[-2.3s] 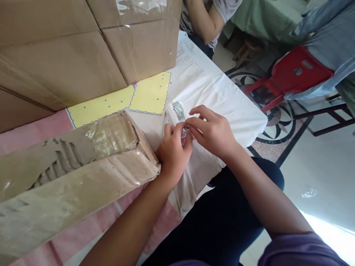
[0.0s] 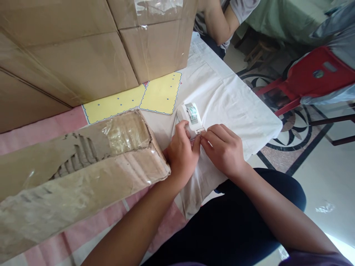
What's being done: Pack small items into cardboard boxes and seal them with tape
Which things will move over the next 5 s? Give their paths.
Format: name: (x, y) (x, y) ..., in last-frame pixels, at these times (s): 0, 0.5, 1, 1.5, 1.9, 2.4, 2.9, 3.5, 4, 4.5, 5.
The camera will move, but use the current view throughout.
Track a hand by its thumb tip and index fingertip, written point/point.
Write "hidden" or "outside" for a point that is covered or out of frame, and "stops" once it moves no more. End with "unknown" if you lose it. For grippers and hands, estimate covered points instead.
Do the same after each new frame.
left hand: (198, 135)/(188, 123) (199, 135)/(189, 124) (200, 136)/(190, 124) (200, 136)/(190, 125) (199, 136)/(190, 124) (200, 135)/(190, 125) (202, 136)/(192, 124) (202, 136)/(192, 122) (202, 137)/(193, 119) (193, 138)/(204, 135) (203, 133)/(201, 130)
right hand: (207, 135)/(205, 144) (207, 136)/(205, 145) (207, 139)/(206, 146) (208, 142)/(207, 149) (209, 144)/(208, 151) (211, 149)/(207, 151) (212, 139)/(212, 149) (203, 139)/(205, 154) (209, 139)/(210, 154) (205, 142)/(206, 155) (201, 142)/(203, 153)

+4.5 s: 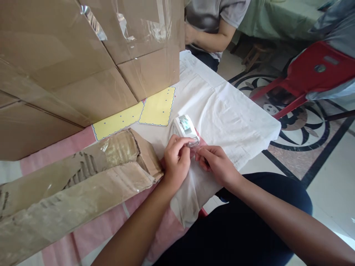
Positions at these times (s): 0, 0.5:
left hand: (184, 147)/(194, 143) (194, 141)/(192, 138)

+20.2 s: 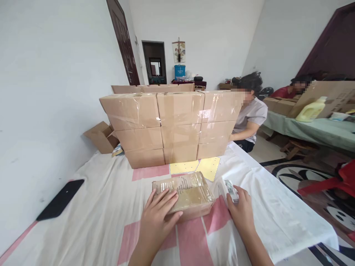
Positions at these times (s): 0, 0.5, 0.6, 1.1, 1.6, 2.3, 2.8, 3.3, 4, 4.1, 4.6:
small taped cardboard box: (184, 197) (183, 198) (183, 196) (187, 193) (178, 191) stops
white tape dispenser: (230, 193) (229, 192) (229, 192) (230, 193) (233, 203) (232, 200) (231, 197) (231, 196) (231, 197) (229, 196) (238, 200)
left hand: (177, 210)/(178, 196) (177, 208)/(178, 196) (177, 208)/(179, 195) (181, 199)/(182, 190) (244, 221)/(238, 189) (237, 208)/(231, 182) (234, 207)/(232, 185) (237, 208)/(233, 184) (235, 205)/(233, 186) (235, 207)/(233, 185) (244, 203)/(248, 192)
right hand: (228, 193)/(231, 186) (232, 193)/(234, 201) (232, 191)/(234, 201) (236, 192)/(236, 198) (231, 194)/(234, 200) (235, 199)/(237, 200) (233, 198)/(237, 205) (235, 196)/(237, 206) (234, 207)/(234, 220) (238, 214)/(235, 225) (242, 214)/(239, 219)

